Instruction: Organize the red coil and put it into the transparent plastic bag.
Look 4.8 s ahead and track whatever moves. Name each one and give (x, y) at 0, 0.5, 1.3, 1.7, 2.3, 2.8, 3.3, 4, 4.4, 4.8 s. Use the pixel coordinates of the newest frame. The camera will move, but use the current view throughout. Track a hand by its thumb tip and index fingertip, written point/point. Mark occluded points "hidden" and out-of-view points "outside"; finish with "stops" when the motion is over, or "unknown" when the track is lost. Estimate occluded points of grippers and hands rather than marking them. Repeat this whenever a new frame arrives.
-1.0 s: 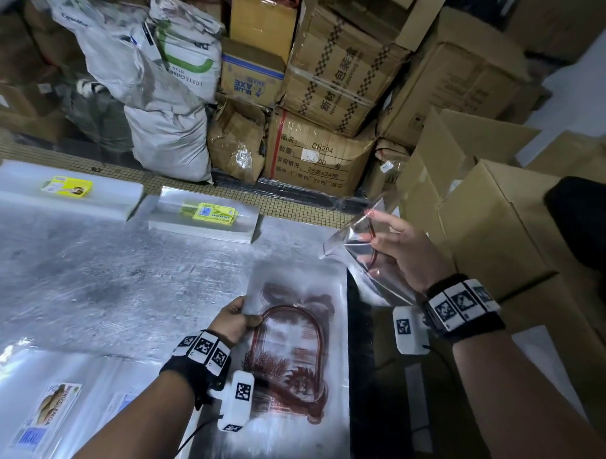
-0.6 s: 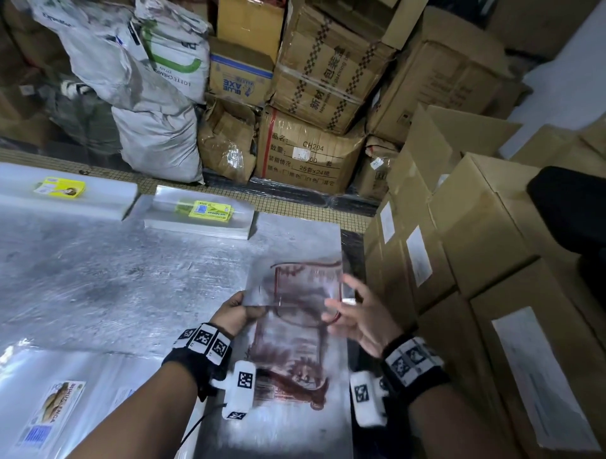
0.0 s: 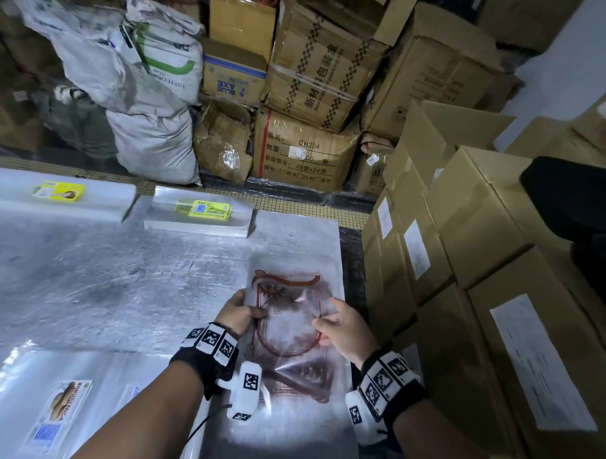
stack of clear plastic bags with red print: (292, 343) (304, 338) (307, 343) (303, 345) (300, 343) (297, 344) (299, 345) (301, 352) (303, 352) (303, 360)
single clear plastic bag with red print: (290, 317) (304, 328) hidden hidden hidden hidden hidden hidden hidden hidden
left hand: (264, 320)/(263, 299) (280, 323)/(277, 295) (278, 324)/(279, 300) (271, 314)/(279, 316) (279, 317)/(281, 301) (279, 320)/(269, 290) (272, 333)/(274, 303) (262, 370)/(271, 323) (268, 358)/(272, 316) (266, 374)/(268, 327)
right hand: (316, 321)/(329, 301) (342, 328)/(344, 325) (345, 326)/(336, 324) (337, 331)/(334, 326) (336, 326)/(331, 320) (324, 321)/(323, 305) (327, 338)/(326, 310) (331, 346)/(323, 336) (332, 354)/(335, 322) (334, 360)/(332, 342)

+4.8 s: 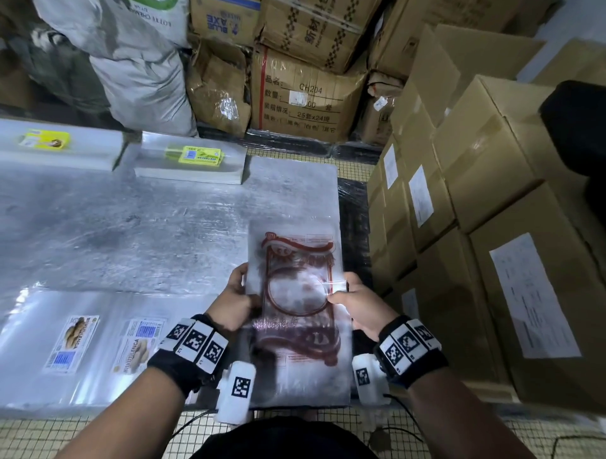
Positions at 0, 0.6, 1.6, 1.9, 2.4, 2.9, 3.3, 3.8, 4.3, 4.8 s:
stack of clear plastic bags with red print: (297, 298) (297, 309) stops
left hand: (261, 310)/(262, 268) (257, 325)/(260, 278) (272, 324)/(245, 266) (266, 324)/(252, 272) (270, 335)/(257, 277) (272, 344)/(258, 287) (285, 346)/(260, 280) (296, 375)/(269, 295) (287, 380)/(272, 294) (291, 375)/(269, 289)
right hand: (326, 297)/(326, 282) (334, 312)/(327, 296) (347, 325)/(342, 290) (344, 329)/(342, 297) (329, 331)/(342, 297) (327, 337)/(343, 295) (320, 341)/(345, 292) (303, 352)/(322, 298) (307, 349)/(332, 297) (310, 350)/(333, 298)

